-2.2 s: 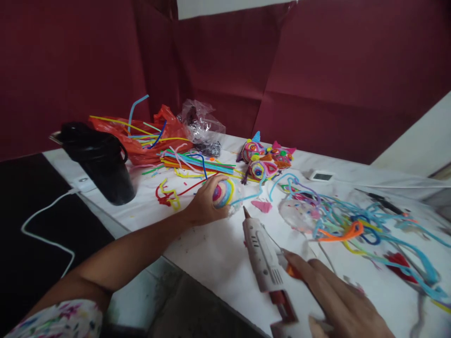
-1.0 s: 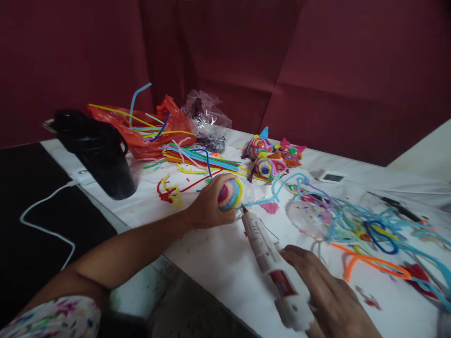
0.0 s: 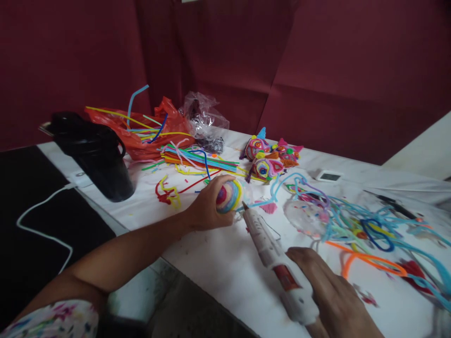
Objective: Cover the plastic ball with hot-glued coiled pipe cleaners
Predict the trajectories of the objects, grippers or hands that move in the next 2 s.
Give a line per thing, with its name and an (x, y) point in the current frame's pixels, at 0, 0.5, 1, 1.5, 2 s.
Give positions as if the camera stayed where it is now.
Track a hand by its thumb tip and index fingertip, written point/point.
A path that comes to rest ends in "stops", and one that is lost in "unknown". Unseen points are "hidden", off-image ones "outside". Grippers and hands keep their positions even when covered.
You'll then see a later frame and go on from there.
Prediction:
white hot glue gun: (280, 268) (280, 270) (283, 272) (284, 272) (287, 275)
right hand: (301, 288)/(279, 257) (299, 293)/(276, 262) (301, 294)/(279, 261) (300, 296)/(279, 263) (301, 297)/(281, 267)

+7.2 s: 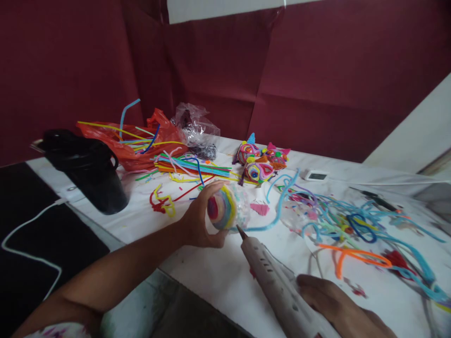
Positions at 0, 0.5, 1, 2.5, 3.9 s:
plastic ball wrapped in colorful pipe cleaners: (225, 208) (224, 202) (236, 205) (284, 245) (246, 254)
left hand: (222, 228)/(221, 184) (224, 222)/(222, 178) (234, 224)/(239, 180) (255, 258)/(309, 214) (220, 262)/(272, 223)

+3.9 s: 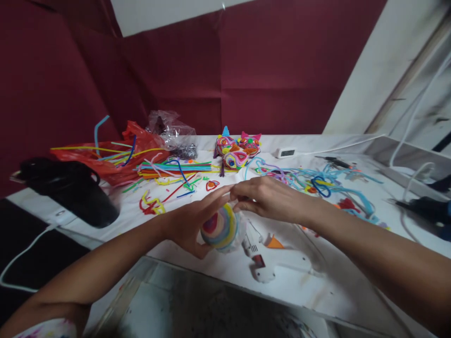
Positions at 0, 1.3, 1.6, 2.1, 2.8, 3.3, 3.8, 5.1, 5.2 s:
plastic ball wrapped in colorful pipe cleaners: (221, 227) (215, 222) (217, 223) (218, 222) (201, 220) (202, 222) (211, 222) (226, 209) (226, 208)
left hand: (206, 241)/(229, 195) (203, 235)/(219, 212) (214, 241)/(220, 211) (221, 236)/(218, 213) (210, 234)/(205, 208) (211, 242)/(206, 204) (218, 251)/(217, 200) (233, 243)/(229, 185) (234, 243)/(231, 186)

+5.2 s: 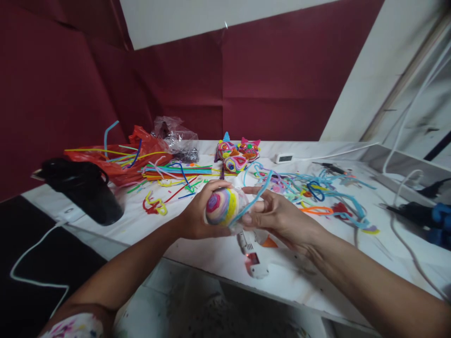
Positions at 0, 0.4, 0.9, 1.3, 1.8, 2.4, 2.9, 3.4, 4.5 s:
plastic ball wrapped in colorful pipe cleaners: (224, 207) (228, 200) (231, 196) (226, 183) (222, 185) (221, 186) (225, 191) stops
white hot glue gun: (252, 253) (252, 253) (252, 253) (252, 253) (252, 253) (269, 232) (270, 231) (269, 234) (268, 227)
left hand: (230, 238)/(229, 187) (238, 227)/(237, 188) (237, 210)/(237, 184) (230, 197)/(231, 174) (224, 197)/(223, 174) (225, 197)/(221, 173) (227, 202)/(224, 176) stops
right hand: (238, 222)/(241, 194) (238, 214)/(245, 193) (239, 211)/(251, 189) (259, 215)/(257, 203) (289, 261)/(259, 241) (294, 247)/(269, 221) (287, 247)/(269, 217) (281, 245)/(266, 225) (278, 238)/(266, 227)

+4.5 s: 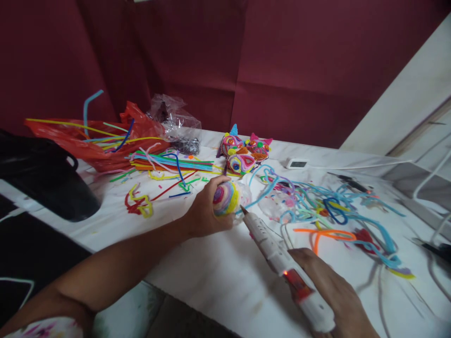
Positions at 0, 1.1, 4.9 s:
plastic ball wrapped in colorful pipe cleaners: (228, 199) (229, 200) (236, 212)
white hot glue gun: (288, 271) (291, 271) (307, 267)
left hand: (231, 216)/(229, 181) (229, 217)/(229, 181) (230, 227)/(245, 197)
right hand: (298, 285)/(281, 265) (301, 289)/(285, 266) (307, 282)/(296, 270)

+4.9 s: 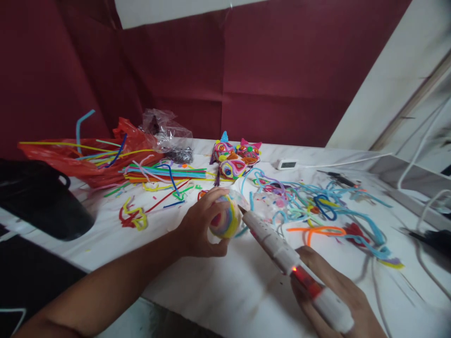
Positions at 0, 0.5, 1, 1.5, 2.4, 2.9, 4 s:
plastic ball wrapped in colorful pipe cleaners: (225, 217) (227, 218) (218, 204) (210, 196) (219, 210) (219, 212) (223, 221)
white hot glue gun: (293, 266) (294, 265) (288, 277) (256, 271) (250, 276) stops
left hand: (223, 233)/(231, 202) (223, 238)/(233, 209) (220, 222)/(215, 183) (216, 213)/(206, 175) (221, 227)/(219, 186) (221, 228)/(227, 193) (221, 238)/(229, 202)
right hand: (296, 280)/(285, 269) (293, 277)/(280, 265) (289, 287)/(276, 275) (285, 280)/(265, 262) (227, 195)/(250, 203) (226, 193)/(248, 198) (223, 205)/(244, 203)

